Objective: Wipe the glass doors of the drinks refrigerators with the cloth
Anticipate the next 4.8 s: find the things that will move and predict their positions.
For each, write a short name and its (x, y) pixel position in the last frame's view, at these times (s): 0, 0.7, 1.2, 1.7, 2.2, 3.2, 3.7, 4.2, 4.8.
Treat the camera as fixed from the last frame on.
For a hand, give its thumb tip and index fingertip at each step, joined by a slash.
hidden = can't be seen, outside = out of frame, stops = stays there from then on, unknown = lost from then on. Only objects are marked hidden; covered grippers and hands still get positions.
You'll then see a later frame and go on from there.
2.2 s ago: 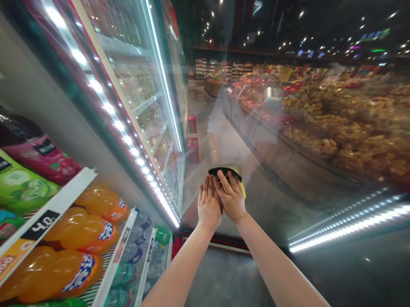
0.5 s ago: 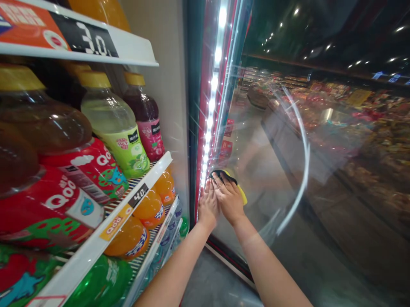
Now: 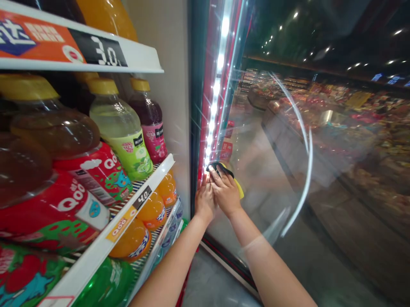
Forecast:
black and yellow cleaning cloth: (224, 174) (233, 164) (232, 161) (231, 162) (230, 162) (231, 168) (232, 164) (254, 165) (306, 181)
left hand: (213, 192)/(215, 177) (226, 186)/(225, 169) (223, 184)/(224, 167) (220, 186)/(223, 168) (222, 185)/(226, 167) (223, 193)/(225, 175) (222, 187)/(226, 169) (241, 191)/(248, 169) (272, 203)/(290, 183)
right hand: (212, 185)/(207, 177) (221, 177)/(215, 168) (216, 174)/(212, 169) (216, 177)/(212, 169) (219, 179)/(215, 173) (221, 182)/(214, 175) (219, 176)/(213, 167) (245, 181)/(238, 166) (292, 199)/(285, 180)

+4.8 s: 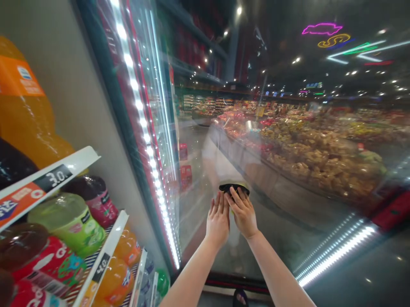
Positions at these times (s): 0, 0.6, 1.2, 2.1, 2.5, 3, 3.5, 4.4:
black and yellow cleaning cloth: (234, 188) (259, 186) (281, 181) (300, 190) (311, 186) (330, 185) (342, 175) (367, 150)
left hand: (223, 212)/(225, 195) (244, 206)/(251, 189) (263, 201)/(273, 185) (282, 205)/(298, 194) (296, 200)/(312, 189) (313, 198)/(332, 188) (324, 191)/(345, 181) (343, 169)/(368, 156)
right hand: (231, 204)/(222, 193) (253, 200)/(251, 188) (273, 195)/(276, 182) (295, 202)/(297, 189) (305, 198)/(312, 185) (323, 199)/(331, 184) (335, 189)/(343, 175) (357, 164)/(365, 149)

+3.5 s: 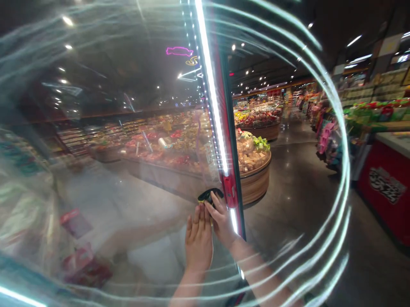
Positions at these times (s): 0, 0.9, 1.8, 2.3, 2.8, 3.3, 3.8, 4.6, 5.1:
black and yellow cleaning cloth: (210, 198) (207, 171) (199, 197) (175, 211) (135, 220) (117, 223) (100, 239) outside outside
left hand: (204, 226)/(209, 208) (202, 198)/(206, 179) (194, 229)/(197, 207) (167, 249)/(174, 223) (135, 268)/(133, 240) (112, 278)/(110, 248) (90, 299)/(86, 263) outside outside
right hand: (213, 213)/(207, 201) (209, 186)/(205, 171) (200, 209)/(189, 201) (184, 225)/(162, 217) (138, 245)/(112, 237) (117, 255)/(92, 244) (104, 269)/(69, 261) outside unknown

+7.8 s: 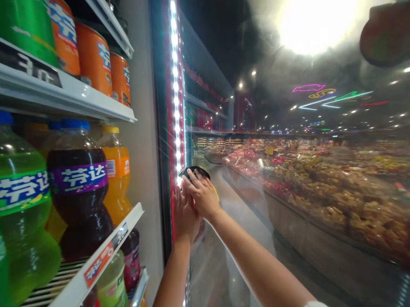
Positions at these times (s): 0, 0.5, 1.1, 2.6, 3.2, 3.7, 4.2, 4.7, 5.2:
black and yellow cleaning cloth: (195, 176) (217, 162) (252, 158) (388, 168) (405, 167) outside outside outside (388, 153)
left hand: (197, 203)/(191, 186) (215, 189)/(214, 171) (249, 186)/(250, 168) (367, 194)/(393, 178) (376, 195)/(404, 179) (409, 188)/outside (406, 190)/outside (394, 185)/outside outside/(409, 157)
right hand: (190, 192)/(181, 180) (216, 178)/(206, 166) (253, 179)/(246, 165) (379, 186)/(381, 170) (391, 184)/(396, 168) outside outside outside/(409, 158) outside/(405, 157)

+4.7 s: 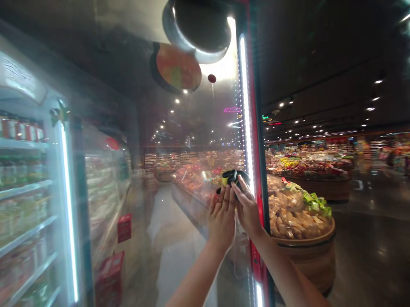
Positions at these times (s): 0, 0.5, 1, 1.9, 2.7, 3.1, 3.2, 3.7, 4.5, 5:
black and yellow cleaning cloth: (234, 179) (209, 182) (197, 192) (206, 178) (150, 201) (153, 182) (135, 189) (103, 183) (70, 238) outside
left hand: (227, 209)/(232, 189) (222, 210)/(215, 186) (203, 199)/(206, 181) (212, 193)/(213, 172) (164, 214)/(162, 191) (157, 198)/(159, 174) (144, 207)/(143, 181) (112, 204)/(112, 177) (68, 255)/(79, 223) (2, 257)/outside
right hand: (233, 196)/(230, 182) (224, 204)/(225, 183) (243, 204)/(236, 193) (221, 196)/(215, 181) (215, 205)/(212, 189) (185, 210)/(176, 190) (177, 212)/(167, 192) (172, 213)/(161, 194) (105, 229)/(88, 207) (72, 231)/(48, 210)

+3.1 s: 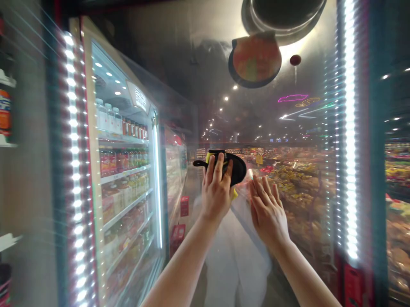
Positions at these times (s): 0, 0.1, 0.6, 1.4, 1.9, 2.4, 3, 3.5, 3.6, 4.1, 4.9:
black and yellow cleaning cloth: (226, 170) (212, 174) (191, 166) (173, 202) (137, 197) (110, 200) (103, 181) (104, 167) (105, 152) (138, 155) (192, 152)
left hand: (229, 185)/(232, 163) (219, 191)/(219, 169) (196, 184)/(197, 162) (172, 213)/(177, 193) (144, 204)/(137, 184) (120, 204)/(110, 185) (110, 186)/(103, 169) (118, 175)/(114, 157) (117, 161)/(112, 144) (149, 167)/(145, 145) (198, 171)/(200, 146)
right hand: (255, 202)/(249, 181) (247, 202)/(241, 182) (242, 202)/(235, 182) (193, 202)/(184, 183) (176, 198)/(165, 180) (174, 207)/(165, 190) (176, 207)/(159, 192) (177, 206)/(161, 190) (177, 206)/(161, 189) (189, 199)/(177, 181) (213, 177)/(203, 160)

